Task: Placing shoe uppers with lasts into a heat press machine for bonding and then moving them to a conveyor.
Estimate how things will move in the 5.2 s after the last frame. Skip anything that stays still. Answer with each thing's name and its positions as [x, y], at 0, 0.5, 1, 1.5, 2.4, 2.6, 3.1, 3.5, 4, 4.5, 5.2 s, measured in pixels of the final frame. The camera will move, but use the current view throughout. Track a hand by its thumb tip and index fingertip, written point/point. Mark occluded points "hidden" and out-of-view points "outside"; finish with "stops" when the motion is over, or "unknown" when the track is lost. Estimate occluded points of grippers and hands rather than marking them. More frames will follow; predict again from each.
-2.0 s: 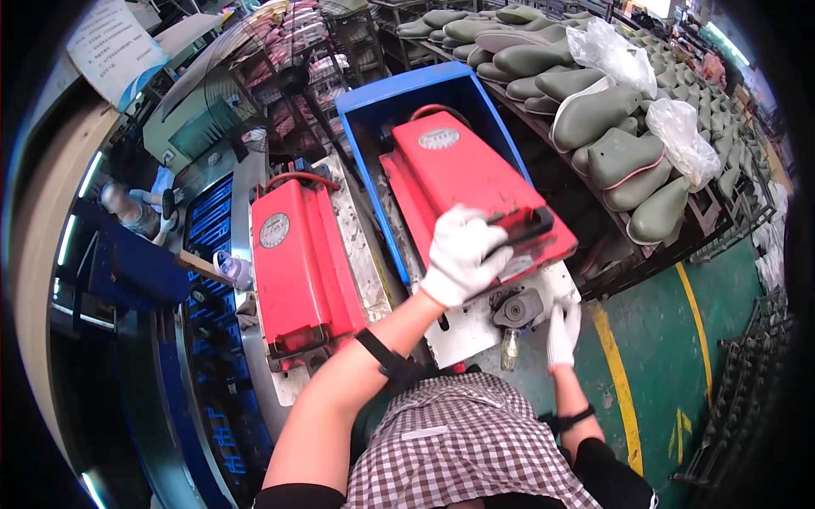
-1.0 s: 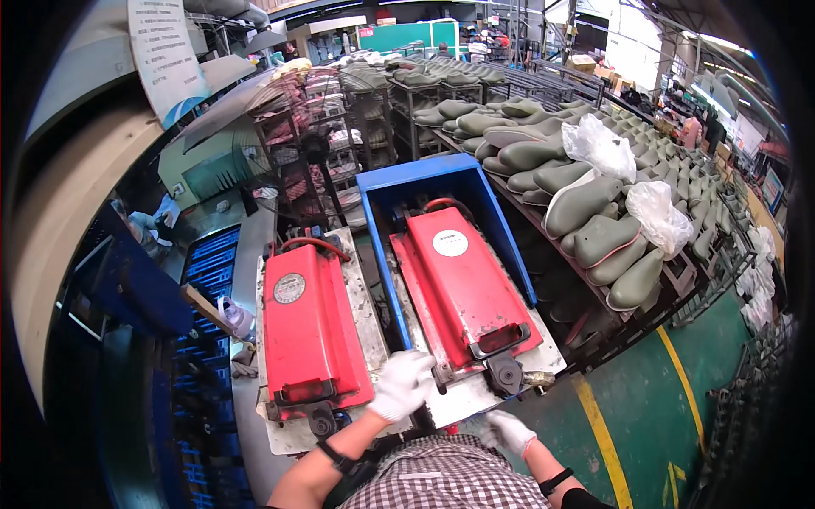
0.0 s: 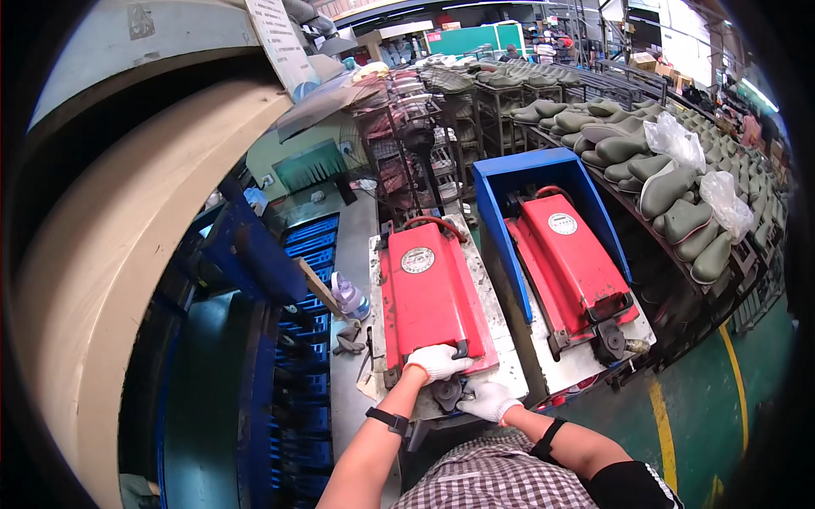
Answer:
red press lid with black handle: [430, 295] [432, 296] [431, 297] [430, 296] [429, 297] [429, 296] [430, 297] [431, 296] [433, 295] [435, 293] [417, 222]
press locking lever with brass-colored handle: [471, 396] [470, 393] [468, 394] [468, 394] [469, 394] [469, 394] [470, 394] [471, 394] [450, 427] [439, 423] [445, 418]
left hand: [474, 362]/[450, 371] [473, 361]/[453, 363] [473, 361]/[452, 365] [473, 360]/[454, 363] [472, 362]/[453, 364] [472, 362]/[453, 363] [472, 363]/[452, 363] [472, 363]/[452, 363] [474, 362]/[454, 363] [466, 345]/[453, 341] [407, 257]/[396, 224]
right hand: [458, 405]/[468, 394] [458, 404]/[469, 392] [458, 404]/[469, 393] [457, 405]/[469, 394] [457, 404]/[468, 394] [457, 404]/[468, 394] [458, 404]/[467, 394] [457, 403]/[466, 388] [439, 417]/[441, 439] [451, 412]/[456, 419] [439, 326]/[446, 296]

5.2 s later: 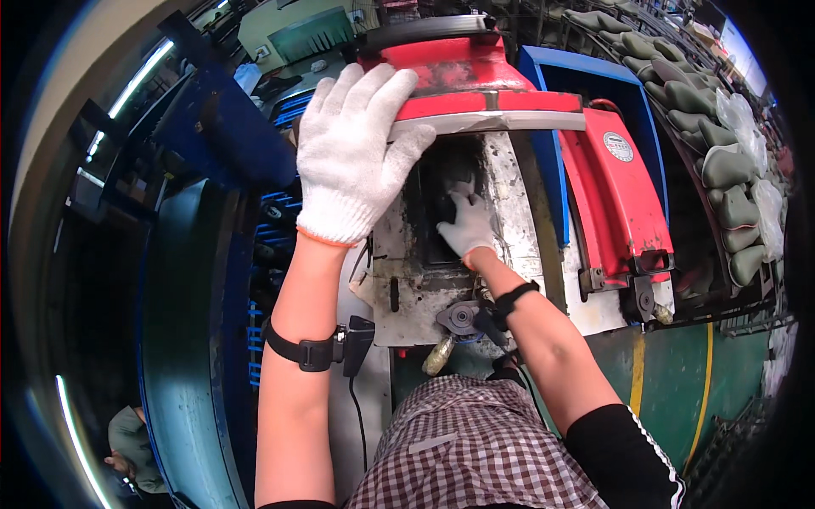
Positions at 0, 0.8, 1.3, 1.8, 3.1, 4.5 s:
red press lid with black handle: [446, 83] [451, 114] stops
black leather shoe on a last: [455, 191] [435, 281] [395, 309] [362, 324] [274, 317] [274, 317]
black leather shoe on a last: hidden [270, 404] [270, 404] hidden [275, 393] [459, 199]
left hand: [425, 131]/[413, 76] [408, 295]/[416, 280] [399, 320]/[382, 286] [351, 344]/[381, 325] [252, 396]/[264, 396] [401, 270]/[359, 232]
right hand: [446, 226]/[460, 190] [496, 286]/[456, 291] [460, 297]/[417, 308] [410, 345]/[404, 307] [474, 307]/[469, 293] [449, 237]/[451, 206]

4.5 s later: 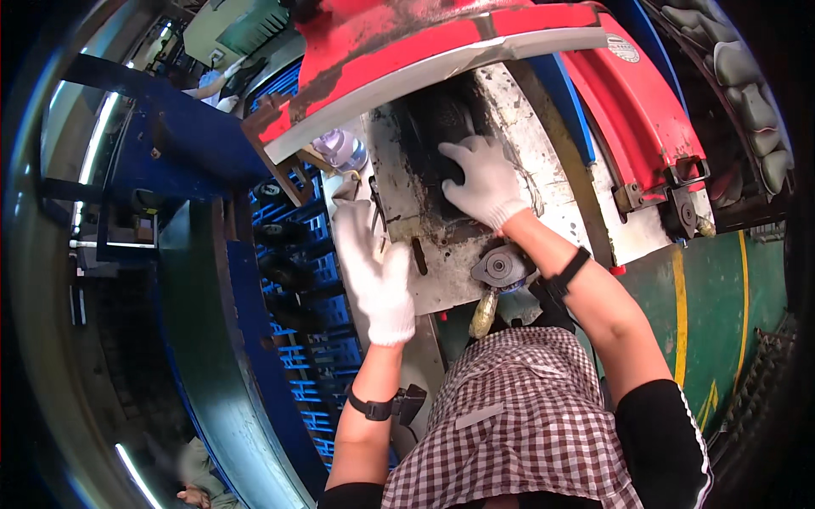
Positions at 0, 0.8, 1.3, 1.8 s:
red press lid with black handle: [420, 51] [439, 30] [457, 118] [450, 125]
left hand: [403, 242]/[346, 210] outside [519, 161]/[494, 176] [517, 228]/[492, 223]
right hand: [454, 183]/[448, 147] [448, 177]/[445, 144] [537, 285]/[532, 278] [484, 315]/[463, 317]

